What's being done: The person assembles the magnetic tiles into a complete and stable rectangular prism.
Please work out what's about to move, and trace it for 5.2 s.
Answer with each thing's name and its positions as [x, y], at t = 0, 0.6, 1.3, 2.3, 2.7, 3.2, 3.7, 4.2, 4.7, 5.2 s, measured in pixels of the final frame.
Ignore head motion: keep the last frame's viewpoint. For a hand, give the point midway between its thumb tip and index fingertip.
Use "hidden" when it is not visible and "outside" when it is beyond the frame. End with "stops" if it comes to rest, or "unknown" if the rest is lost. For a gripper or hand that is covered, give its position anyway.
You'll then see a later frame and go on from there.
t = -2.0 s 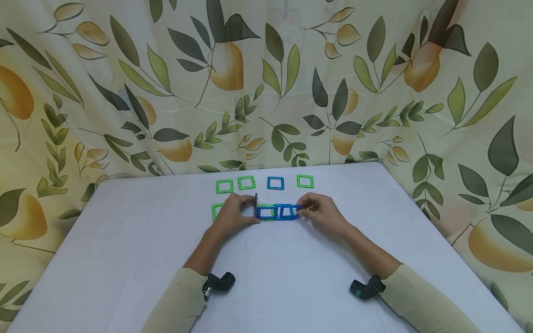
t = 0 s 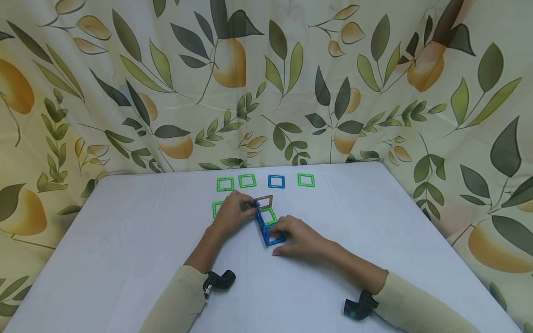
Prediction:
right hand: [279, 242] [279, 239] [307, 196] [324, 177] [323, 179] [321, 180] [324, 181] [323, 183] [322, 184] [316, 192]

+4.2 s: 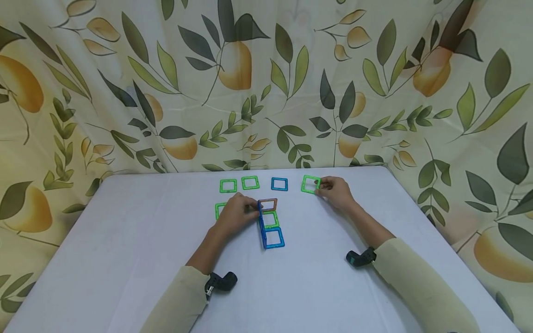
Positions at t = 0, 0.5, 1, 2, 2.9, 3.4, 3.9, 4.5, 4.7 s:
green square magnetic tile: [311, 184] [308, 186] [304, 192] [289, 207] [279, 212] stops
right hand: [327, 187] [326, 187] [319, 195] [301, 214] [290, 220] stops

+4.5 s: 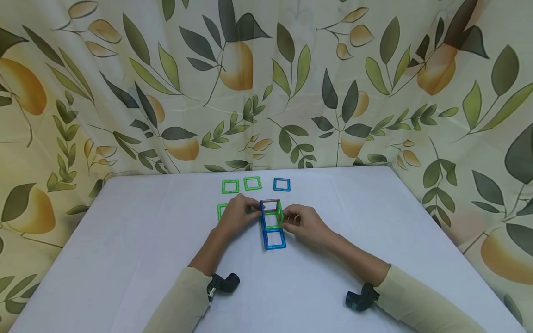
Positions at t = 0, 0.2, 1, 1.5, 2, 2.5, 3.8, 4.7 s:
right hand: [290, 223] [292, 222] [291, 222] [296, 211] [297, 199] [298, 188] [300, 185] [304, 188]

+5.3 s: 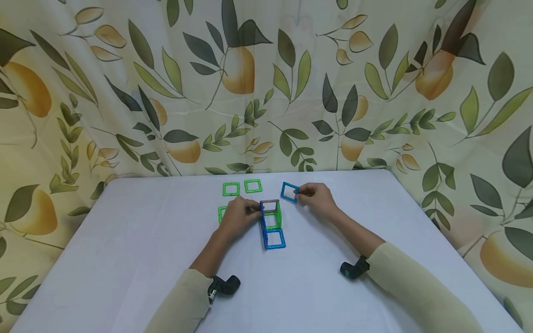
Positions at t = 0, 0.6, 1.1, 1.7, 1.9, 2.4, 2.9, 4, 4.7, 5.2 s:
blue square tile with orange back: [290, 192] [295, 200] [296, 211] [292, 224] [290, 228] [286, 231] [282, 233] [283, 233] [281, 237] [279, 238]
left hand: [270, 210] [271, 210] [271, 210] [270, 210] [271, 210] [271, 210] [270, 210] [270, 210] [263, 204] [250, 206]
right hand: [305, 195] [307, 207] [308, 218] [304, 235] [302, 238] [297, 241] [293, 243] [303, 228] [294, 207] [299, 213]

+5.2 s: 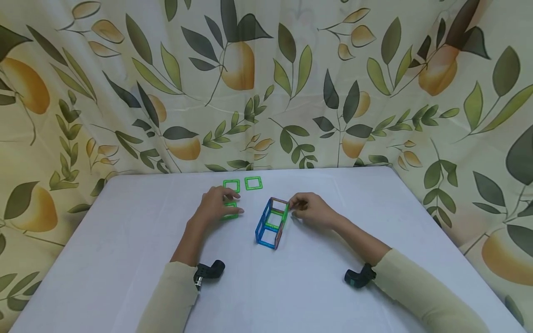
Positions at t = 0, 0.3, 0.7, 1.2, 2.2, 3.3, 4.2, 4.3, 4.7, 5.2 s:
magnetic tile box assembly: [273, 223] [274, 222] [273, 223] [274, 225] [277, 207] [274, 203] stops
blue square magnetic tile: [261, 231] [261, 231] [261, 231] [259, 223] [265, 202] [263, 196] stops
green square magnetic tile: [286, 216] [286, 215] [286, 216] [288, 226] [288, 213] [284, 209] stops
blue square tile with orange back: [279, 236] [279, 236] [279, 235] [272, 238] [269, 216] [265, 211] stops
green square magnetic tile: [229, 210] [230, 210] [229, 211] [229, 212] [232, 205] [243, 201] [251, 203] stops
left hand: [251, 204] [248, 209] [244, 210] [240, 211] [245, 205] [254, 201] [261, 203] stops

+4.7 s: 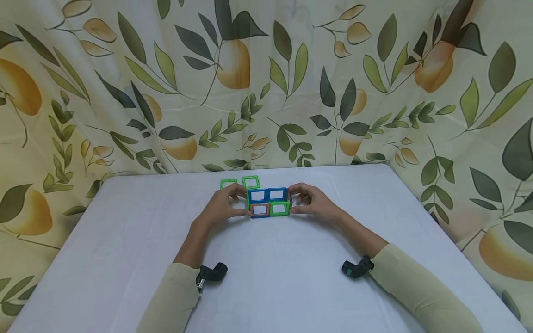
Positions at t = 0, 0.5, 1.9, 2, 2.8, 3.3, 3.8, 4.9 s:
green square magnetic tile: [229, 183] [229, 183] [229, 183] [229, 183] [227, 185] [229, 183] [234, 182] [253, 188]
left hand: [258, 202] [258, 203] [236, 185] [237, 185] [237, 185] [239, 182] [245, 183] [263, 189]

